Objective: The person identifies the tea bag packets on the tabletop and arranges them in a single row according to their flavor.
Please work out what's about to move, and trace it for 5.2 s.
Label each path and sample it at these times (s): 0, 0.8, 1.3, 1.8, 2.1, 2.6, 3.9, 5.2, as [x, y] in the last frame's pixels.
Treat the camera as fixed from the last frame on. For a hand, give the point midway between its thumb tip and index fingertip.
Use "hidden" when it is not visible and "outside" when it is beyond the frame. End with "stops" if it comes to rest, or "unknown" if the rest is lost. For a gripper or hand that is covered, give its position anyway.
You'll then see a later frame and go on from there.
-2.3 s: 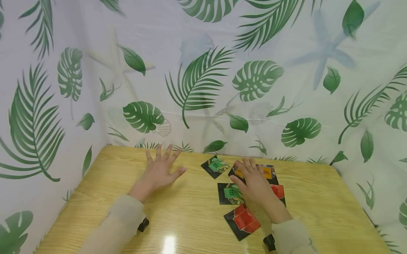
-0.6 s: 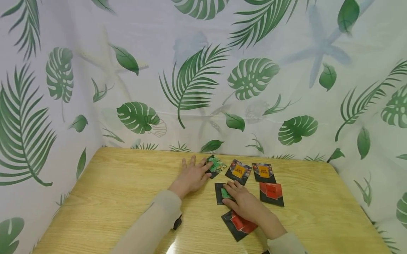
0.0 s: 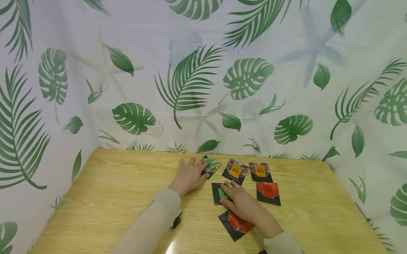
green tea bag packet: [209, 167] [180, 164] [166, 164] [153, 166] stops
green tea bag packet: [225, 194] [225, 194] [225, 194] [225, 194] [225, 194] [222, 193] [215, 188] [191, 176]
left hand: [215, 164] [189, 162] [177, 162] [166, 162] [164, 162] stops

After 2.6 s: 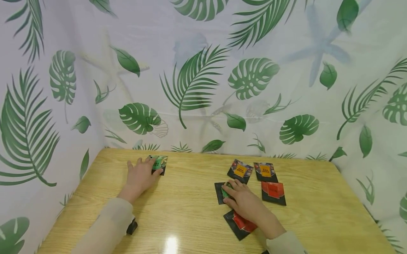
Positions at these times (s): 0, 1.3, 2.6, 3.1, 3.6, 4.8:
green tea bag packet: [227, 193] [219, 188] [195, 175] [186, 171] [179, 168] [175, 167]
right hand: [228, 187] [225, 184] [203, 171] [194, 167] [187, 164] [184, 164]

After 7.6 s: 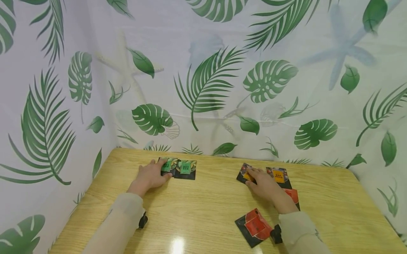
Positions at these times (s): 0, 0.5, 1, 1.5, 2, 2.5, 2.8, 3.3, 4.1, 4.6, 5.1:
orange tea bag packet: [249, 175] [246, 176] [241, 175] [233, 174] [224, 172] [216, 172] [215, 172] [211, 171] [209, 171] stops
right hand: [249, 171] [246, 171] [241, 170] [235, 169] [226, 167] [219, 167] [218, 166] [214, 166] stops

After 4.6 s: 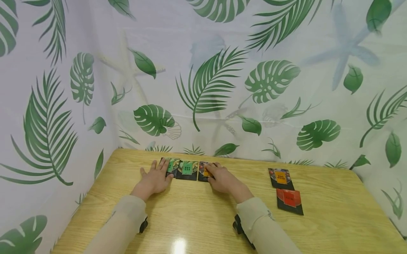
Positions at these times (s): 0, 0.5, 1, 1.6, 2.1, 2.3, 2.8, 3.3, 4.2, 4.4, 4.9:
orange tea bag packet: [281, 179] [281, 179] [281, 179] [281, 179] [281, 179] [281, 179] [280, 178] [279, 178] [276, 178] [267, 178] [253, 177]
right hand: [212, 167] [213, 166] [231, 162] [254, 166] [271, 171] [275, 171] [277, 173] [276, 173] [273, 172] [265, 172] [253, 171]

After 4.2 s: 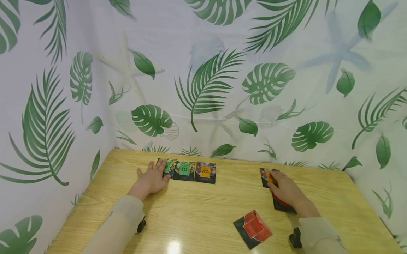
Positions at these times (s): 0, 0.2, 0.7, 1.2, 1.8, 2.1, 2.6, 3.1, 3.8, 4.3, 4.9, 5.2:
orange tea bag packet: [272, 179] [263, 178] [249, 177] [245, 175] [227, 173] stops
right hand: [269, 173] [261, 172] [249, 172] [244, 170] [229, 169] stops

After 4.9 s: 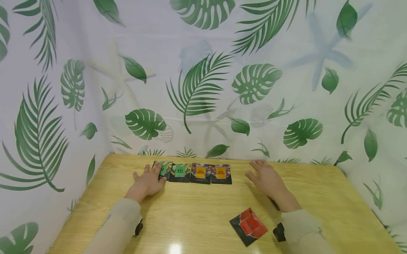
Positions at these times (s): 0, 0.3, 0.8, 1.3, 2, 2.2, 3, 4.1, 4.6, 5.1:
red tea bag packet: [280, 197] [280, 197] [280, 195] [278, 194] [266, 188] [263, 186] [253, 180] [244, 176] stops
right hand: [250, 164] [265, 172] [275, 185] [272, 186] [262, 179] [260, 178] [251, 173] [242, 169] stops

